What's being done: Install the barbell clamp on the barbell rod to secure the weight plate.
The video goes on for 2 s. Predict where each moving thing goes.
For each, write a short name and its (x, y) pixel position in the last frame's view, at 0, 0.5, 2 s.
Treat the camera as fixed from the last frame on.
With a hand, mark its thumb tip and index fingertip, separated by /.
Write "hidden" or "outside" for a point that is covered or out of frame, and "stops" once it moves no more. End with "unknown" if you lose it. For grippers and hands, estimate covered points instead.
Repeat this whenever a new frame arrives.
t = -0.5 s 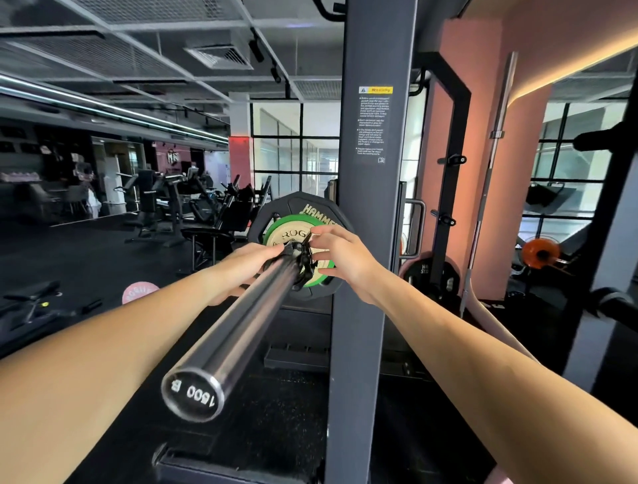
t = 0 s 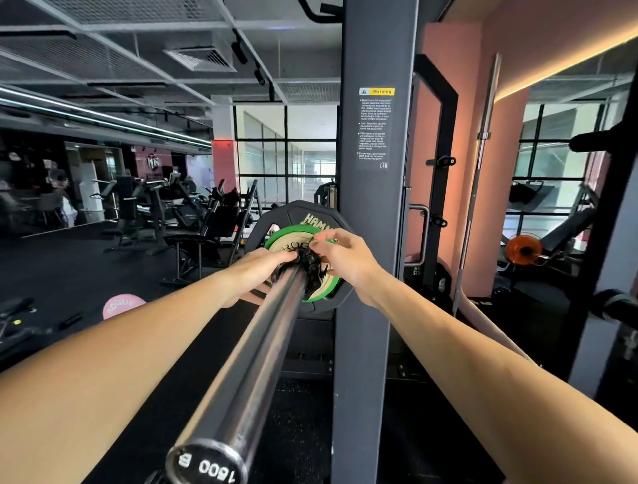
right hand: (311, 243)/(312, 242) (303, 236)/(320, 249) (322, 267)/(319, 272)

